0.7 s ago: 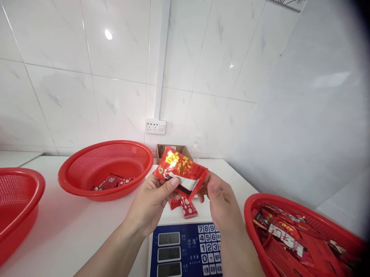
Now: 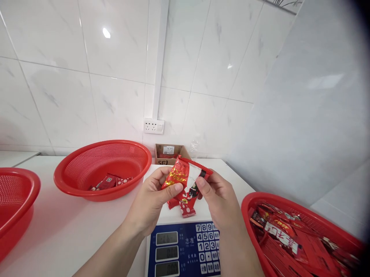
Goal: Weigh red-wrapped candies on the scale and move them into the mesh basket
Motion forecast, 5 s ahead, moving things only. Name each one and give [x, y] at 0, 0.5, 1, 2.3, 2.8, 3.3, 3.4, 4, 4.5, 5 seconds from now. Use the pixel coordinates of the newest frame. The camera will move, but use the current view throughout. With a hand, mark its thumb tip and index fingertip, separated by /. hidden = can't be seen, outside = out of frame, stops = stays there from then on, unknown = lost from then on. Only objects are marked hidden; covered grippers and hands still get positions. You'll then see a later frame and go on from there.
red candy packet with wedding couple print: [186, 179] [183, 183] [182, 190] [184, 177] [187, 177] [184, 174] [184, 174] [186, 177] [191, 178] [186, 176]
left hand: [184, 183]/[180, 173] [189, 185]/[185, 182] [182, 180]/[182, 181] [187, 183]/[186, 191] [185, 183]/[192, 180] [183, 179]/[186, 181] [184, 180]/[186, 183] [183, 180]/[182, 193] [184, 184]/[188, 192] [180, 177]/[179, 180]
right hand: [196, 174]/[191, 175] [187, 179]/[184, 184] [189, 180]/[187, 186] [187, 184]/[175, 185] [188, 186]/[182, 199] [183, 190]/[177, 195] [183, 187]/[179, 200] [183, 197]/[175, 199] [182, 188]/[179, 205] [199, 176]/[198, 162]

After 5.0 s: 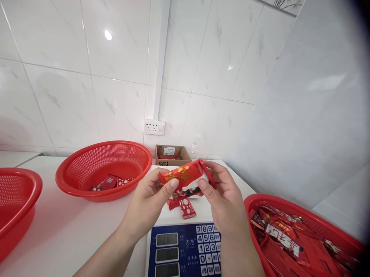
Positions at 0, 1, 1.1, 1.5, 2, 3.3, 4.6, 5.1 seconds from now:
red candy packet with wedding couple print: [186, 177] [184, 185] [185, 186] [184, 188] [184, 181] [188, 194] [188, 185] [194, 173]
left hand: [180, 178]/[179, 181] [185, 189]/[185, 186] [186, 190]/[185, 187] [186, 189]/[183, 190] [184, 184]/[187, 177] [187, 186]/[183, 193] [175, 178]/[177, 183] [179, 182]/[177, 195]
right hand: [199, 177]/[197, 163] [185, 185]/[182, 182] [184, 186]/[181, 185] [183, 187]/[180, 186] [187, 181]/[184, 182] [188, 185]/[180, 182] [183, 186]/[175, 184] [188, 186]/[176, 188]

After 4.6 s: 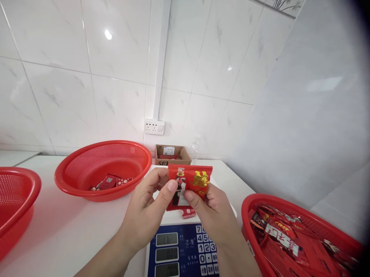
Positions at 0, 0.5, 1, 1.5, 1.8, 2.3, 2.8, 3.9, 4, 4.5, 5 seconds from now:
red candy packet with wedding couple print: [188, 185] [194, 172] [184, 179] [184, 178] [183, 178] [227, 164] [186, 176] [188, 186] [188, 186] [191, 188] [182, 196]
left hand: [176, 177]/[178, 182] [180, 181]/[178, 195] [182, 181]/[188, 189] [182, 180]/[186, 186] [181, 180]/[183, 184] [176, 177]/[174, 177] [182, 180]/[181, 187] [179, 182]/[183, 187] [180, 184]/[184, 189] [187, 187]/[185, 178] [176, 177]/[178, 185]
right hand: [184, 185]/[175, 184] [189, 186]/[176, 188] [178, 193]/[169, 195] [179, 190]/[174, 201] [180, 192]/[171, 197] [223, 168]/[208, 171] [186, 183]/[179, 176] [193, 183]/[184, 175] [194, 182]/[185, 177] [197, 183]/[188, 176] [184, 189]/[174, 184]

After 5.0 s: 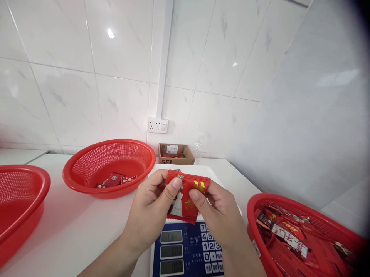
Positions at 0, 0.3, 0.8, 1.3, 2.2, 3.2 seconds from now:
red candy packet with wedding couple print: [187, 195] [199, 183] [215, 167] [208, 197] [203, 197] [203, 197]
left hand: [181, 176]/[183, 184] [198, 190]/[198, 191] [162, 168]/[157, 156] [134, 160]/[137, 152] [179, 196]/[176, 177] [216, 208]/[209, 183]
right hand: [189, 188]/[179, 183] [208, 175]/[198, 175] [213, 172]/[211, 168] [204, 209]/[204, 194] outside outside

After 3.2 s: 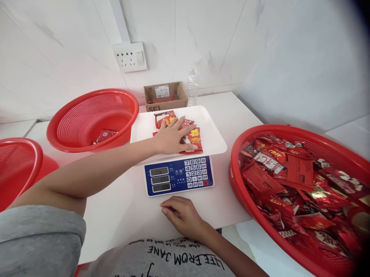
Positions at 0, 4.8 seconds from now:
left hand: [198, 148]/[196, 125] [90, 156]/[95, 149]

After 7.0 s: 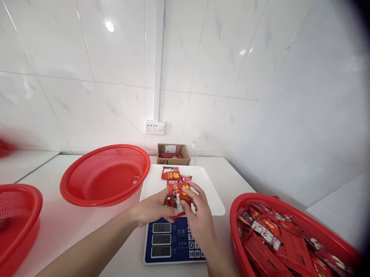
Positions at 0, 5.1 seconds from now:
left hand: [181, 210]/[185, 193] [175, 220]/[180, 211]
right hand: [185, 200]/[182, 190] outside

